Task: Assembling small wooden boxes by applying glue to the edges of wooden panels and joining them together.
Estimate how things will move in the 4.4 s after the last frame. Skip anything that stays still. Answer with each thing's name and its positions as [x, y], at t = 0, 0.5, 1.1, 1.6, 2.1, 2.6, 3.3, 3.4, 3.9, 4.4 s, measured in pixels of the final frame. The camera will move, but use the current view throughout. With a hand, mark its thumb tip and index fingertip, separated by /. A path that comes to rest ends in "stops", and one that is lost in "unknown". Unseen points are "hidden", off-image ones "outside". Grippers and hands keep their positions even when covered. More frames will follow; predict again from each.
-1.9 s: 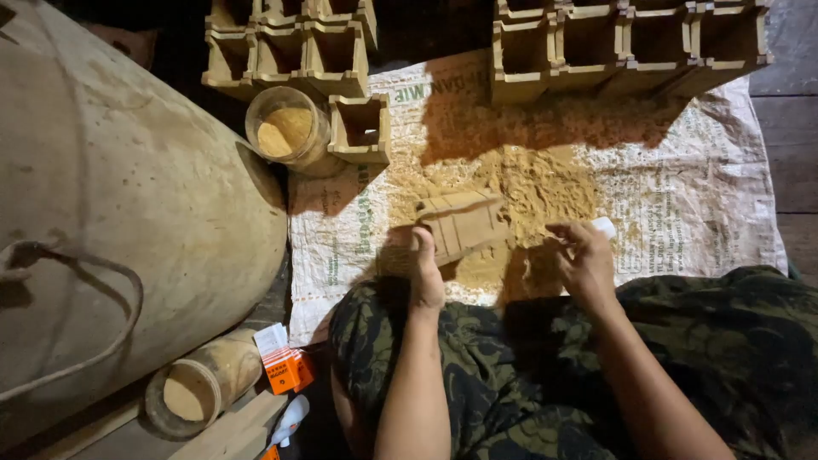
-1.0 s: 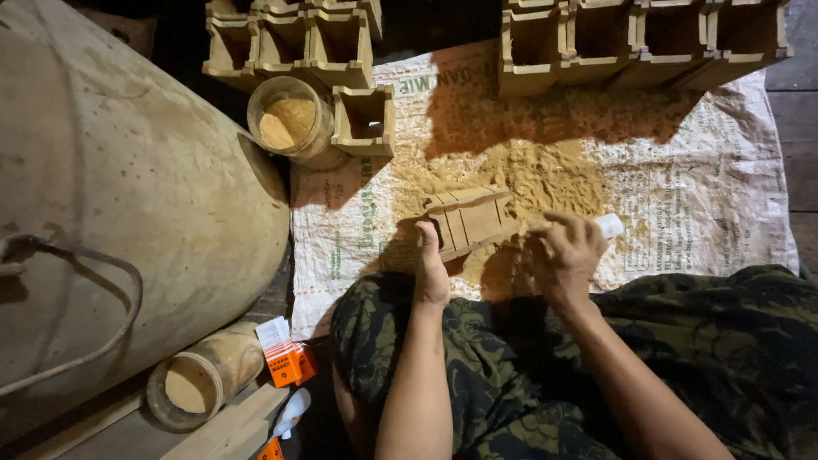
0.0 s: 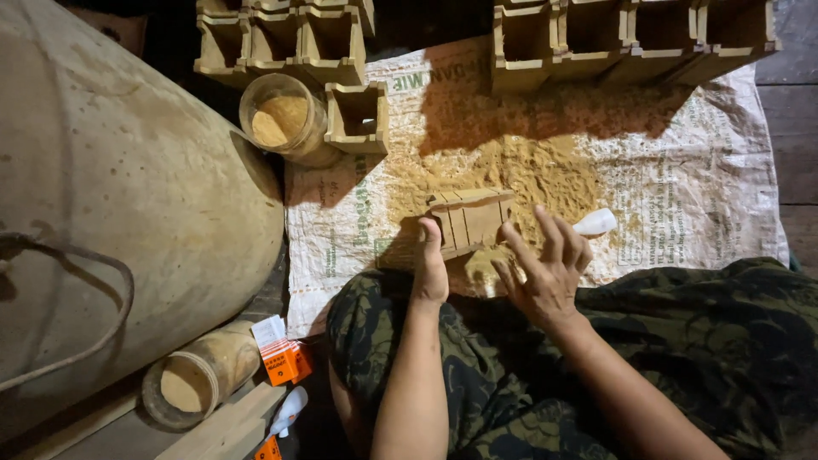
small grooved wooden box: [470, 222] [469, 220] [467, 220] [464, 217] [473, 216] [475, 219] [472, 218] [473, 218] [475, 218] [453, 208]
left hand: [424, 220]/[430, 201] [428, 223]/[434, 204] [417, 223]/[429, 204] [420, 212]/[425, 195] [413, 233]/[429, 215] [419, 232]/[434, 215] [428, 215]/[439, 198] [422, 216]/[435, 198] [429, 219]/[439, 203] [404, 212]/[426, 191]
right hand: [494, 254]/[504, 225] [484, 261]/[495, 228] [487, 256]/[492, 230] [469, 270]/[471, 251] [507, 248]/[511, 248] [509, 231]/[515, 237] [457, 275]/[456, 251] [464, 275]/[463, 258] [461, 270]/[464, 242] [515, 249]/[514, 236]

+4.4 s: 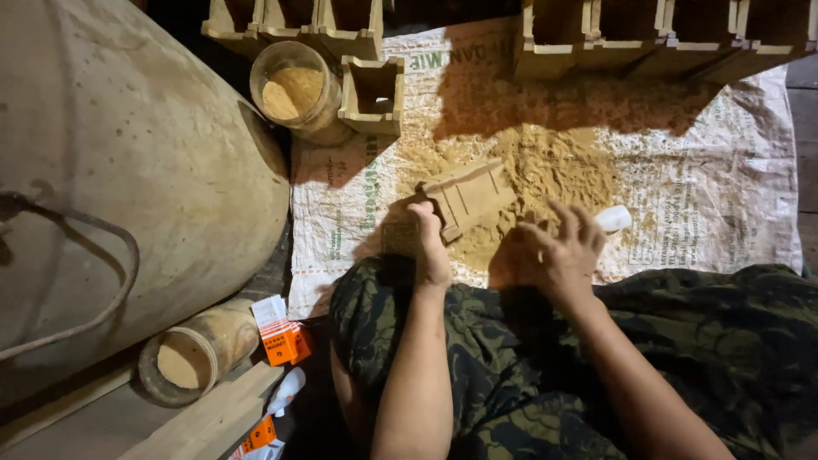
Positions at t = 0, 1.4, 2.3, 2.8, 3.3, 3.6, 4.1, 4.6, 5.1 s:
small grooved wooden box: [468, 197] [487, 211] stops
left hand: [419, 198]/[440, 177] [456, 206]/[474, 193] [437, 212]/[454, 199] [433, 211]/[448, 197] [433, 211]/[450, 195] [449, 209]/[466, 194] [447, 212]/[465, 199] [447, 212]/[463, 199] [433, 213]/[446, 200]
right hand: [525, 242]/[526, 228] [474, 249]/[502, 204] [501, 217]/[509, 198] [527, 247]/[531, 244] [508, 238]/[510, 237] [481, 242]/[497, 233] [487, 229]/[501, 222] [495, 221]/[508, 221] [527, 223]/[538, 213]

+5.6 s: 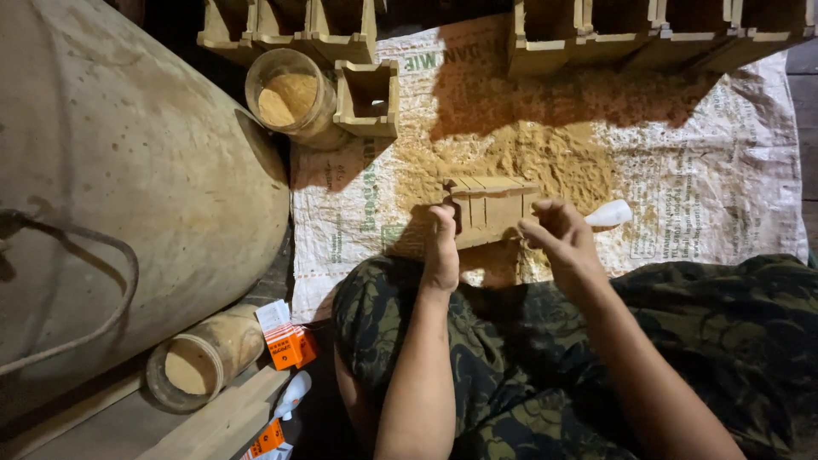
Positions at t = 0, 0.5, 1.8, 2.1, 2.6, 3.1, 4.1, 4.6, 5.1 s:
left hand: [434, 216]/[447, 201] [436, 214]/[449, 198] [435, 207]/[450, 189] [442, 201]/[456, 183] [441, 210]/[451, 195] [430, 205]/[443, 186] [440, 214]/[455, 197] [443, 211]/[459, 197] [441, 202]/[457, 237]
right hand: [524, 226]/[539, 207] [501, 228]/[542, 197] [523, 224]/[542, 200] [499, 235]/[544, 196] [496, 237]/[543, 193] [502, 234]/[533, 192] [488, 236]/[495, 241] [492, 224]/[509, 210] [511, 216]/[527, 196]

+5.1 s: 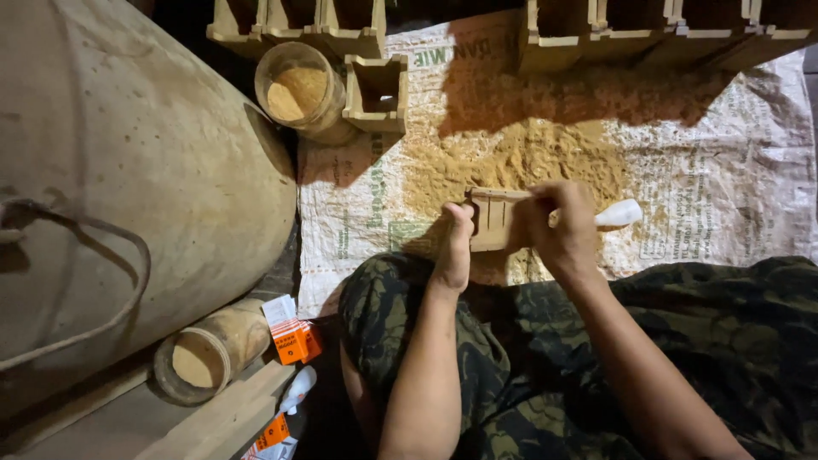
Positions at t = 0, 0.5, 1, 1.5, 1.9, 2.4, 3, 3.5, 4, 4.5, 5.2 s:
small white glue bottle: [620, 215] [620, 215] [620, 215] [620, 215] [620, 215] [608, 225] [562, 243] [513, 260] [509, 262] [503, 264] [502, 265]
left hand: [449, 200]/[464, 235] [443, 214]/[458, 197] [443, 212]/[460, 196] [454, 211]/[475, 197] [449, 208]/[484, 212] [432, 219]/[454, 204] [420, 210]/[457, 192] [426, 215]/[462, 204] stops
right hand: [519, 215]/[535, 196] [538, 241]/[544, 242] [504, 229]/[507, 235] [497, 225]/[505, 219] [522, 200]/[528, 202] [616, 244]/[608, 215] [547, 257]/[562, 232] [516, 262]/[511, 253] [517, 264]/[512, 253] [509, 269]/[507, 258] [509, 270]/[504, 262]

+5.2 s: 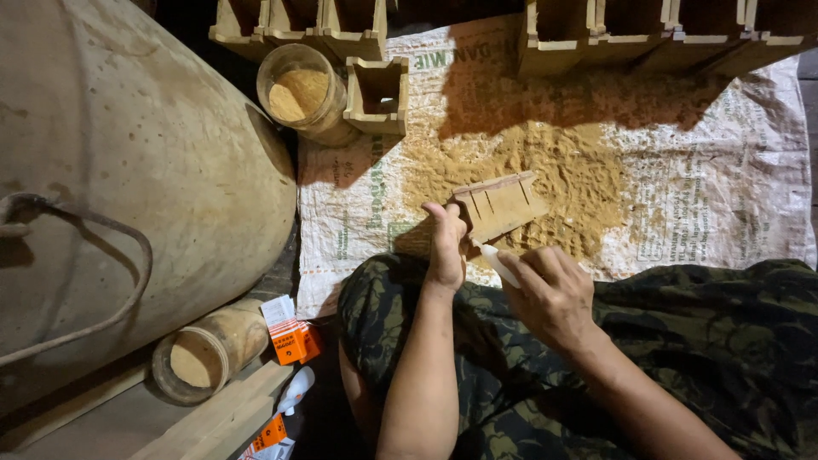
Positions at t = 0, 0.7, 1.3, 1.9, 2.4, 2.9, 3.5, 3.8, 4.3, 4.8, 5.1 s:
small grooved wooden box: [498, 207] [498, 207] [497, 209] [496, 209] [496, 209] [496, 209] [495, 209] [495, 209] [494, 211] [455, 193] [447, 210]
small white glue bottle: [501, 264] [504, 265] [512, 263] [525, 256] [534, 253] [544, 250] [557, 246] [562, 244] [581, 239] [649, 211] [646, 218]
left hand: [427, 218]/[467, 207] [427, 216]/[461, 205] [425, 217]/[459, 207] [425, 219]/[464, 208] [424, 220]/[461, 213] [423, 217]/[462, 215] [424, 220]/[457, 207] [425, 220]/[456, 207] [422, 220]/[449, 206] [473, 222]/[458, 195] [415, 202]/[438, 208]
right hand: [507, 271]/[502, 262] [509, 270]/[505, 262] [517, 267]/[516, 259] [525, 261]/[527, 253] [539, 254]/[536, 250] [545, 249]/[545, 246] [561, 244]/[559, 242] [561, 245]/[563, 239] [575, 239]/[580, 233] [634, 218]/[657, 213] [645, 228]/[659, 219]

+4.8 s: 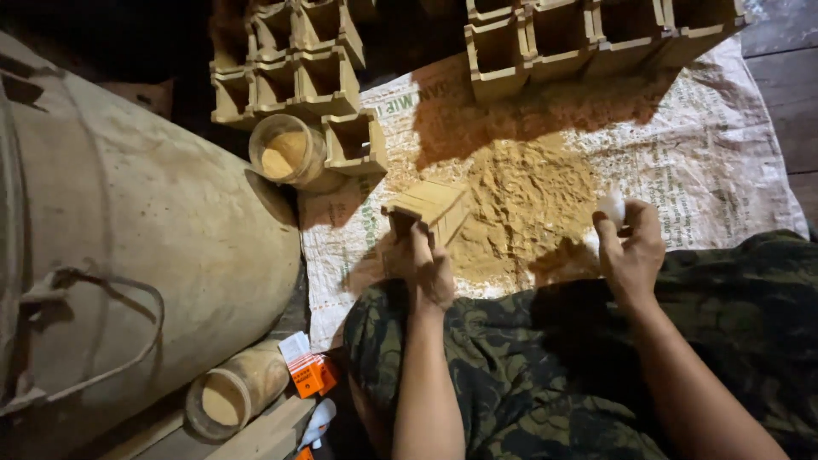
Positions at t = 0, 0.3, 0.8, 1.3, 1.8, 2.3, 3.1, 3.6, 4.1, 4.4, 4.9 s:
small grooved wooden box: [428, 212] [423, 229] [431, 228] [490, 224] [465, 223] [421, 216] [469, 223] [482, 226] [481, 228] [486, 230] [476, 230]
left hand: [446, 237]/[433, 214] [390, 224]/[416, 228] [413, 238]/[426, 242] [504, 267]/[486, 263] [453, 235]/[450, 223] [408, 229]/[410, 223] [451, 238]/[438, 228] [458, 233]/[465, 233] [457, 233]/[440, 227] [456, 241]/[452, 228] [452, 237]/[455, 230]
right hand: [600, 216]/[622, 210] [621, 225]/[633, 215] [639, 247]/[662, 209] [555, 197]/[521, 210] [520, 228]/[515, 212] [499, 247]/[497, 225] [513, 238]/[515, 227] [519, 246]/[525, 227] [526, 235]/[527, 225] [516, 257]/[529, 228] [518, 223]/[526, 206]

